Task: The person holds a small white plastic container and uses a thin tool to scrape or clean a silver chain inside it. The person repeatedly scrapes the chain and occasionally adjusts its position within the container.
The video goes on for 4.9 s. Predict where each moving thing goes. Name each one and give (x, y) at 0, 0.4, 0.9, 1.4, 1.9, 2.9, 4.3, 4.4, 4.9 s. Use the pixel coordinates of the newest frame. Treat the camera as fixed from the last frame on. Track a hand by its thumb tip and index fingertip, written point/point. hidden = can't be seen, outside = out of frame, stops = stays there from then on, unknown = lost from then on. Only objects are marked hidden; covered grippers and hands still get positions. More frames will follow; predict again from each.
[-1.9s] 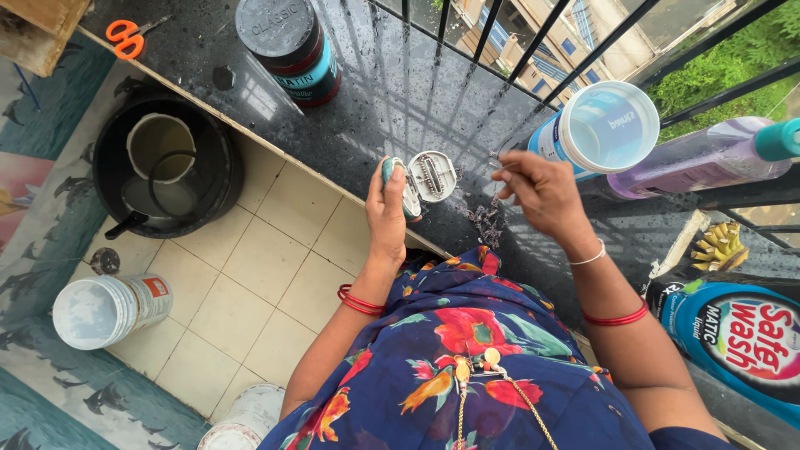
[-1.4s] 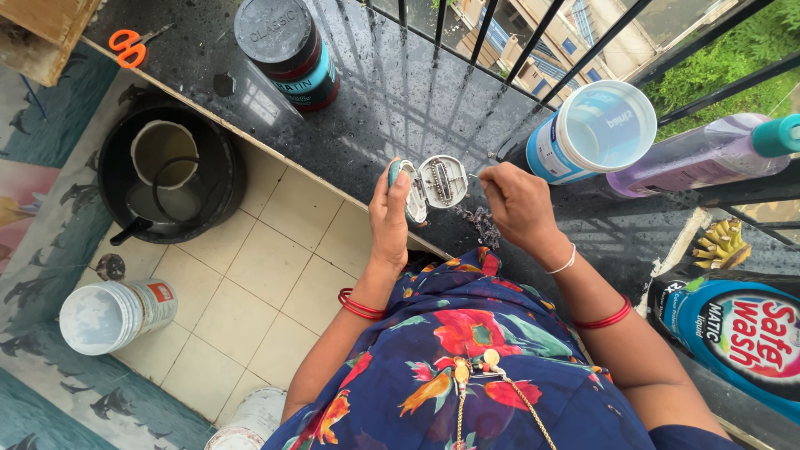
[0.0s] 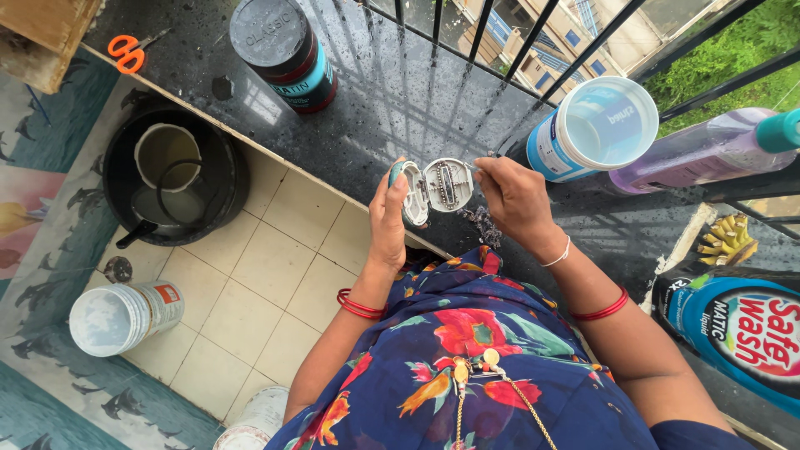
small white and teal hinged container: (431, 189) (431, 188) (439, 194) (435, 192) (436, 192) (439, 195) (437, 198) (436, 198) (412, 190)
thin metal pin tool: (471, 167) (460, 173) (457, 183) (464, 188) (451, 186) (473, 178) hidden hidden (488, 180)
left hand: (398, 179)/(406, 160) (406, 180)/(407, 160) (424, 187)/(418, 163) (416, 183)/(412, 161) (417, 180)/(417, 161) (421, 182)/(419, 164) (427, 184)/(424, 166) (423, 181)/(423, 166) (384, 177)/(389, 164)
right hand: (477, 173)/(478, 163) (469, 184)/(466, 176) (469, 179)/(467, 178) (479, 194)/(474, 195) (459, 202)/(454, 187) (477, 184)/(482, 182) (454, 203)/(464, 199) (461, 201)/(468, 199) (490, 183)/(488, 189)

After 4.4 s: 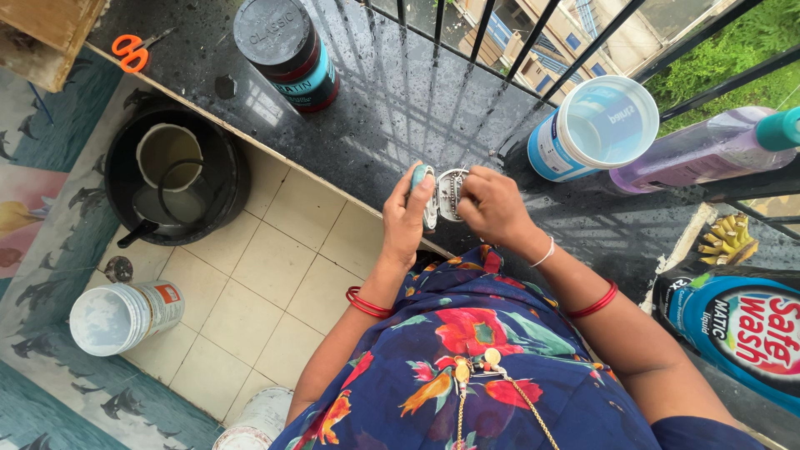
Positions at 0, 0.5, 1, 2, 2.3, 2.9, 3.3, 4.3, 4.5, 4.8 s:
small white and teal hinged container: (439, 196) (415, 189) (407, 187) (430, 189) (437, 192) (441, 194) (442, 196) (443, 198) (442, 200) (447, 204)
thin metal pin tool: hidden (491, 179) (503, 162) (472, 178) (481, 168) (479, 163) (476, 170) (477, 185) (478, 187) (482, 201)
left hand: (426, 180)/(426, 165) (387, 176)/(392, 162) (378, 175)/(389, 166) (398, 178)/(405, 159) (409, 185)/(413, 162) (418, 187)/(420, 163) (420, 187)/(420, 164) (413, 182)/(421, 162) (398, 176)/(426, 180) (408, 181)/(430, 185)
right hand: (464, 200)/(471, 198) (493, 182)/(491, 188) (507, 170)/(505, 167) (478, 186)/(480, 182) (483, 173)/(485, 166) (484, 171)/(484, 166) (483, 173)/(482, 168) (491, 187)/(486, 184) (493, 189)/(489, 186) (497, 200)/(491, 199)

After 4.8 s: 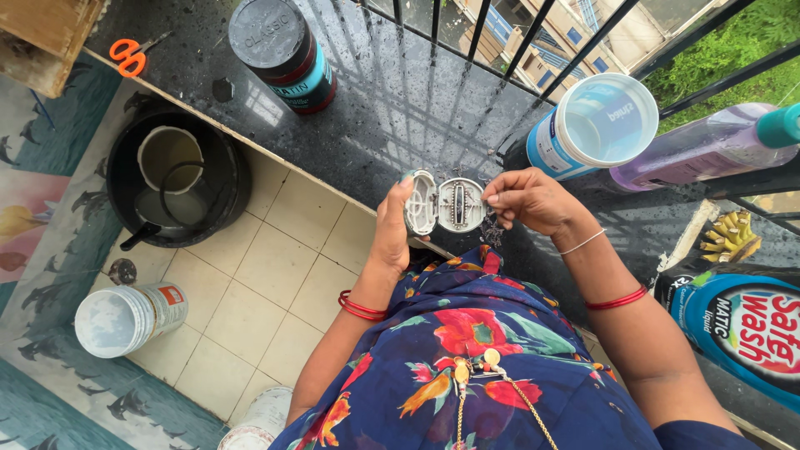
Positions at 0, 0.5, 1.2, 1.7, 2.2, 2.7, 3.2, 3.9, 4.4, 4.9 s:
small white and teal hinged container: (444, 204) (441, 203) (448, 201) (376, 172) (399, 181) (420, 189) (409, 154) (402, 156) stops
thin metal pin tool: (479, 200) (485, 198) (487, 192) (490, 203) (490, 183) (488, 167) (491, 170) (488, 176) (484, 179) (478, 182)
left hand: (404, 182)/(426, 186) (387, 177)/(423, 182) (396, 174)/(435, 174) (322, 162)/(356, 154) (345, 167)/(381, 155) (376, 175)/(402, 167) (390, 164)/(373, 149) (402, 172)/(375, 153) (407, 173)/(381, 155) (450, 182)/(452, 160)
right hand: (494, 199)/(488, 198) (504, 196)/(497, 195) (504, 192)/(494, 191) (506, 203)/(498, 203) (504, 193)/(494, 183) (498, 177)/(495, 169) (500, 179)/(498, 170) (498, 181)/(495, 175) (493, 184)/(490, 179) (489, 190)/(485, 183)

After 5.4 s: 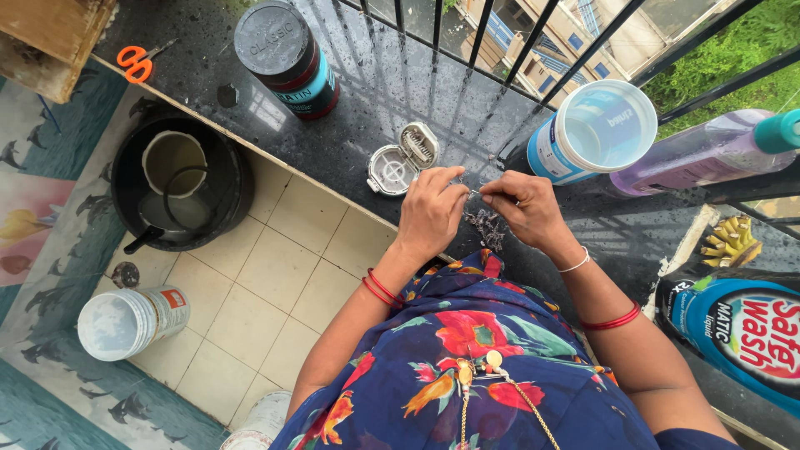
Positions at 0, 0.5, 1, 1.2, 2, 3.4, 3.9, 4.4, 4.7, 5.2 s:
small white and teal hinged container: (402, 160) (402, 160) (402, 160) (402, 160) (401, 160) (436, 191) stops
thin metal pin tool: (475, 191) (469, 194) (497, 161) (498, 163) (491, 160) (482, 172) (490, 162) (487, 177) stops
left hand: (464, 198)/(465, 191) (461, 202)/(458, 200) (463, 200)/(460, 198) (459, 203)/(452, 200) (386, 181)/(355, 159) (418, 181)/(398, 159) (400, 181)/(410, 188) (412, 182)/(412, 179) stops
right hand: (486, 199)/(484, 192) (481, 202)/(480, 197) (506, 171)/(508, 169) (506, 173)/(506, 169) (506, 174)/(499, 166) (479, 194)/(475, 183) (502, 181)/(505, 163) (493, 183)/(492, 178) stops

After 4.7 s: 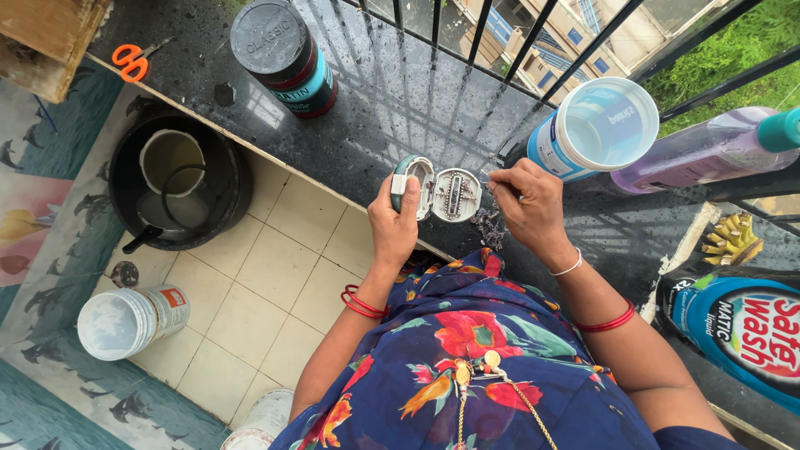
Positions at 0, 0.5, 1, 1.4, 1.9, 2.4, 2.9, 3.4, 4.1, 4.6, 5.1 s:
small white and teal hinged container: (436, 191) (435, 191) (436, 193) (436, 193) (437, 193) (437, 193) (439, 197) (435, 198) (390, 181) (413, 193) (411, 185)
thin metal pin tool: (486, 175) (486, 180) (481, 185) (490, 178) (485, 176) (484, 176) (484, 184) (475, 204) (492, 185) (491, 170) (487, 161)
left hand: (414, 182)/(413, 177) (412, 181)/(411, 176) (413, 180)/(412, 176) (413, 181)/(410, 174) (414, 180)/(412, 175) (414, 181)/(412, 174) (417, 182)/(415, 174) (410, 180)/(407, 184) (357, 170)/(366, 173) (384, 179)/(389, 176) (388, 171)/(389, 173)
right hand: (491, 183)/(492, 177) (492, 183)/(491, 177) (489, 188)/(488, 184) (496, 179)/(496, 177) (492, 183)/(491, 180) (492, 183)/(490, 180) (497, 186)/(493, 183) (491, 202)/(486, 200) (504, 193)/(500, 188) (501, 177)/(502, 173) (500, 172)/(499, 169)

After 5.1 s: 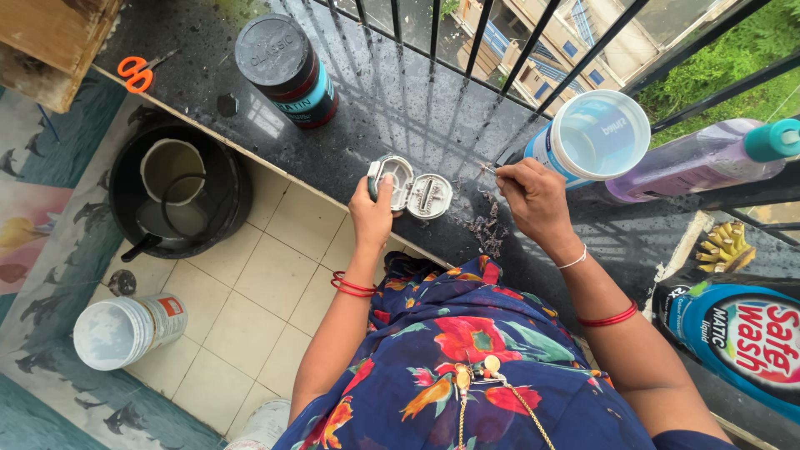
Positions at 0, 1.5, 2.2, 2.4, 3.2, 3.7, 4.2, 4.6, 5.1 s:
small white and teal hinged container: (411, 190) (393, 182) stops
thin metal pin tool: (486, 167) (480, 182) (477, 191) (477, 192) (500, 181) (510, 167) (509, 170) (500, 175) (490, 187)
left hand: (389, 176)/(390, 178) (426, 186)/(422, 166) (466, 195)/(465, 192) (464, 196)/(464, 194) (471, 200)/(469, 196) (468, 198)/(468, 192) (465, 196)/(466, 191) (385, 173)/(376, 163) (394, 191)/(360, 167)
right hand: (499, 178)/(498, 175) (497, 191)/(491, 186) (490, 198)/(489, 194) (490, 200)/(486, 193) (505, 185)/(507, 182) (519, 174)/(521, 174) (518, 177)/(519, 177) (509, 183)/(508, 179) (500, 185)/(494, 186)

